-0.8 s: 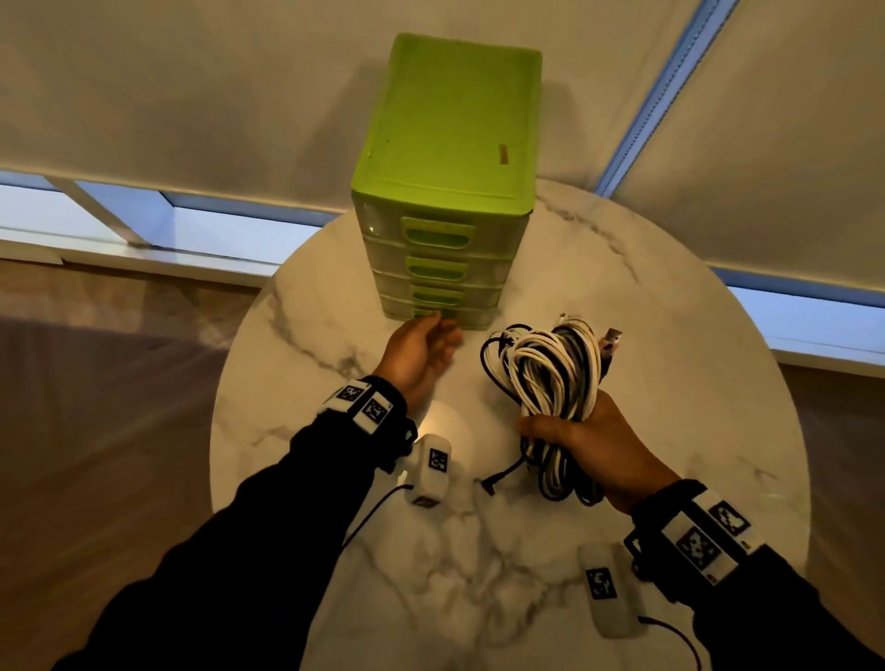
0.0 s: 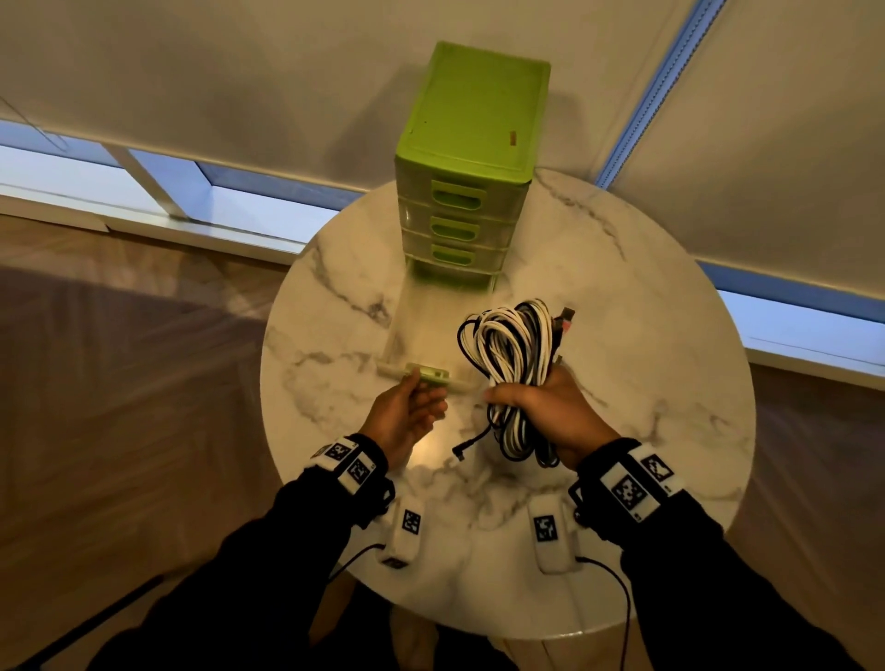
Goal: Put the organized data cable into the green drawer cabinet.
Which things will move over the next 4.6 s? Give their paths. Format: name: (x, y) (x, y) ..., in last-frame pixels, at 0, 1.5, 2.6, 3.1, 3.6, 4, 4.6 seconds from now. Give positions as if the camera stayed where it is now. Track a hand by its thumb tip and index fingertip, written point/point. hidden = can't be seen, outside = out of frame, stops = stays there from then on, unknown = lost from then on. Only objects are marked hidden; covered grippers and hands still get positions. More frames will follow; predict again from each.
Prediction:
coiled bundle of black and white cables: (516, 371) (428, 321) (436, 318) (436, 314) stops
left hand: (418, 370)/(439, 387) (453, 288)/(464, 274) (432, 316)/(442, 277) (421, 324)/(438, 282) (410, 359)/(412, 357) (414, 364)/(402, 346) (437, 281)/(409, 229)
right hand: (485, 393)/(491, 374) (410, 303)/(413, 303) (441, 322)/(477, 292) (411, 329)/(460, 298) (414, 332)/(459, 296) (421, 326)/(456, 294) (396, 348)/(438, 289)

